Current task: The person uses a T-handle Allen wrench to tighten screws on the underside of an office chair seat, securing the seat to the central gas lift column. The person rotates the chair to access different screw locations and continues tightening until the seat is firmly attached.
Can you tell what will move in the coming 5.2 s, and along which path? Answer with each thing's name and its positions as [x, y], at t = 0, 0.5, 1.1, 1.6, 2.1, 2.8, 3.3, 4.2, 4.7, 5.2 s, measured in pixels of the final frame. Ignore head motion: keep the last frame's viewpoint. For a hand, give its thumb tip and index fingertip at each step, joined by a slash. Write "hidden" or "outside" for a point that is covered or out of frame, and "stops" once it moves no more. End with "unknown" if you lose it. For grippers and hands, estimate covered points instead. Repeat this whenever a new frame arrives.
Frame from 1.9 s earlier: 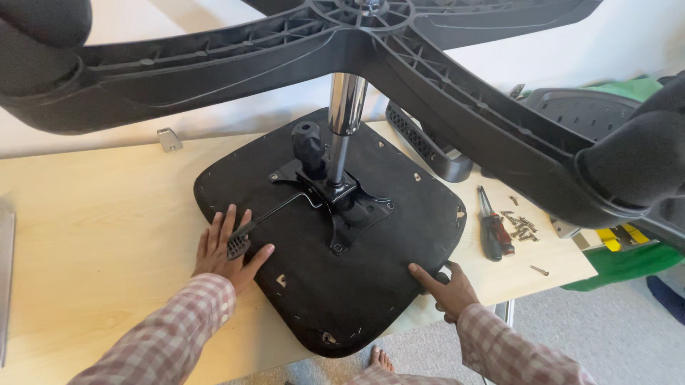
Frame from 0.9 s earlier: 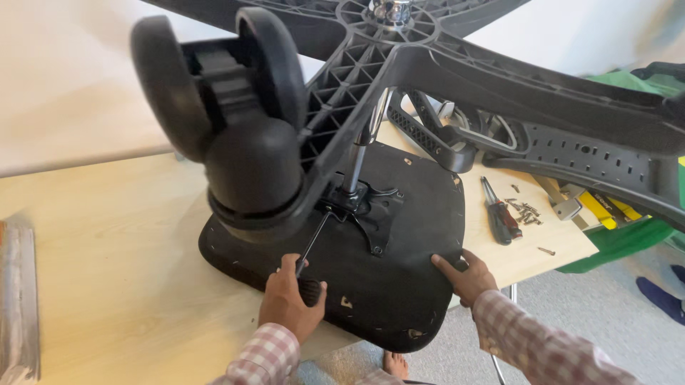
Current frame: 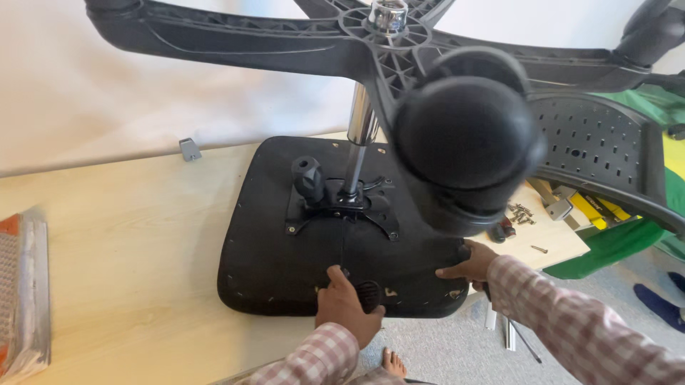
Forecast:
black office chair seat with wheeled base: [346, 203] [359, 199] [338, 186] [323, 198] [320, 195] [331, 189] [330, 180] stops
black-handled screwdriver: [492, 297] [493, 247] [449, 189] [333, 194] [325, 205] [333, 207] [321, 215] [323, 208] [327, 204] [328, 204]
small silver mounting screw: [291, 229] [291, 229] [291, 229] [314, 248] [316, 247] [318, 248] [318, 248] [317, 248] [319, 243] [321, 241]
left hand: [380, 311]/[341, 277] [427, 303]/[389, 273] [404, 269]/[396, 260] [322, 261]/[313, 245] [320, 253]/[314, 248] stops
right hand: [437, 275]/[451, 259] [458, 234]/[463, 221] [434, 177]/[453, 160] [329, 191]/[338, 162] [314, 206]/[336, 179] [326, 210]/[350, 185] [322, 223]/[330, 197] [311, 214]/[333, 187] [315, 214]/[338, 191] [314, 203]/[341, 194]

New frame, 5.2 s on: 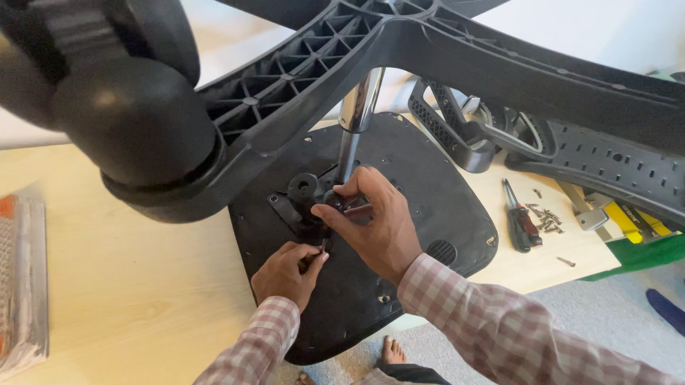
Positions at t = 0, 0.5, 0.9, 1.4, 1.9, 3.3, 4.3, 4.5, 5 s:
right hand: [315, 211]/[347, 200] [320, 220]/[330, 199] [314, 222]/[325, 198] [314, 232]/[324, 209] [314, 215]/[323, 198] [322, 207]/[330, 192] [316, 213]/[322, 194] [314, 212]/[316, 194] [325, 206]/[321, 184]

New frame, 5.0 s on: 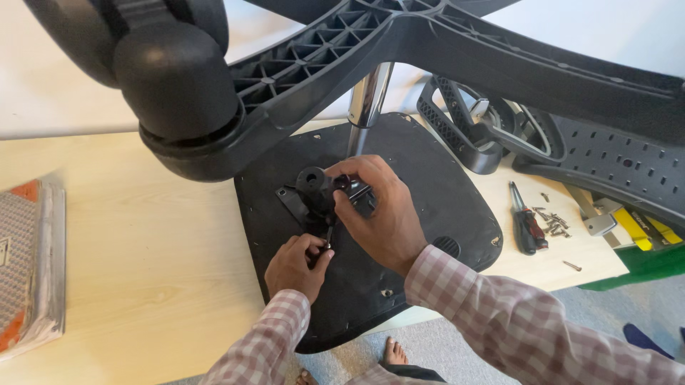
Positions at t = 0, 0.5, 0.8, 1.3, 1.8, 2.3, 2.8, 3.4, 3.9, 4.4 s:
right hand: [336, 198]/[333, 177] [328, 204]/[339, 184] [330, 199]/[333, 184] [328, 197]/[331, 184] [330, 194]/[329, 183] [329, 199]/[332, 190] [333, 200]/[331, 186] [340, 203]/[332, 180] [348, 202]/[336, 176] [351, 198]/[339, 170]

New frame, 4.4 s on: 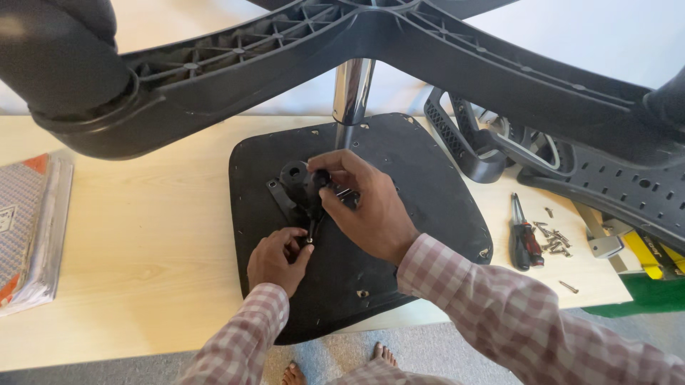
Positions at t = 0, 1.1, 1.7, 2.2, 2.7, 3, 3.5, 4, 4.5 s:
black-handled screwdriver: [319, 194] [316, 192] [327, 207] [334, 203] [317, 198] [317, 196] [316, 191] [323, 189] [315, 188]
left hand: [310, 250]/[303, 239] [321, 246]/[284, 214] [319, 246]/[284, 215] [319, 246]/[284, 214] [318, 247]/[283, 215] [318, 246]/[283, 215] [318, 247]/[283, 214] [316, 246]/[283, 217] [316, 246]/[285, 219]
right hand: [320, 192]/[311, 163] [321, 191]/[314, 164] [319, 195]/[312, 185] [323, 181]/[351, 176] [316, 195]/[316, 181] [323, 190]/[313, 174] [315, 189]/[314, 166] [324, 185]/[319, 161] [319, 182]/[312, 163]

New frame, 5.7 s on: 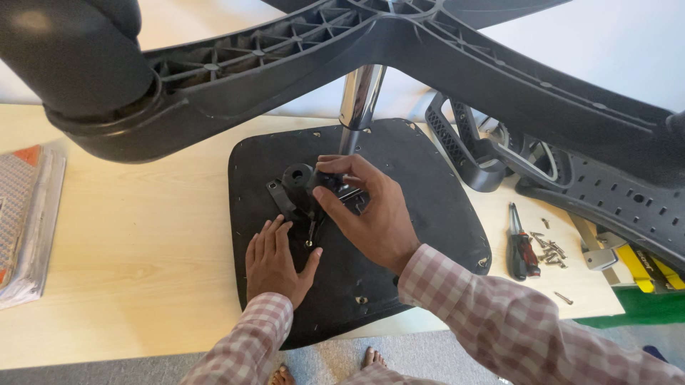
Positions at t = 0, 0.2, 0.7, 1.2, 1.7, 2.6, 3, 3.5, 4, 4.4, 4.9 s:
left hand: [317, 249]/[287, 221] [318, 250]/[287, 222] [317, 250]/[287, 222] [317, 250]/[287, 221] [317, 250]/[287, 222] [317, 250]/[287, 222] [317, 250]/[287, 223] [317, 250]/[287, 222] [317, 251]/[286, 222] [309, 251]/[298, 235] [307, 252]/[301, 246]
right hand: [317, 194]/[322, 171] [313, 200]/[325, 183] [321, 196]/[326, 175] [313, 199]/[317, 175] [322, 196]/[317, 180] [318, 200]/[323, 166] [322, 196]/[322, 172] [318, 199]/[319, 178] [312, 201]/[309, 179] [320, 196]/[318, 171] [311, 198]/[316, 176]

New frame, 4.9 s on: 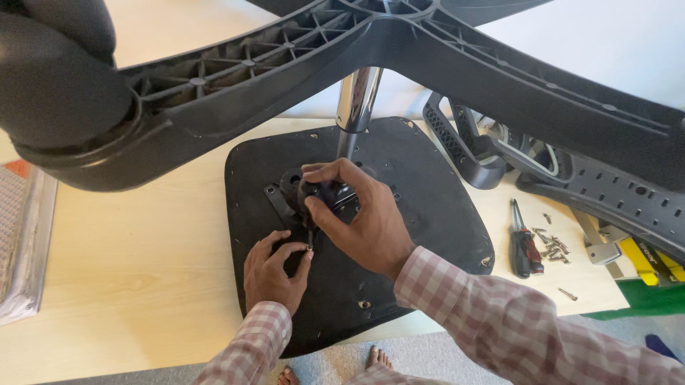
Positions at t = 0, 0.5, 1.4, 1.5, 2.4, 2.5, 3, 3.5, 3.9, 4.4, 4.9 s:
black-handled screwdriver: [309, 205] [311, 204] [319, 197] [323, 200] [323, 199] [323, 198] [323, 200] [323, 204] [323, 207] [323, 224] [318, 232]
right hand: [309, 204]/[313, 181] [309, 203]/[315, 182] [317, 195]/[315, 174] [309, 196]/[318, 177] [322, 198]/[317, 173] [327, 195]/[321, 168] [316, 196]/[317, 176] [310, 203]/[323, 187] [309, 207]/[326, 195] [314, 204]/[341, 194] [300, 200]/[322, 184]

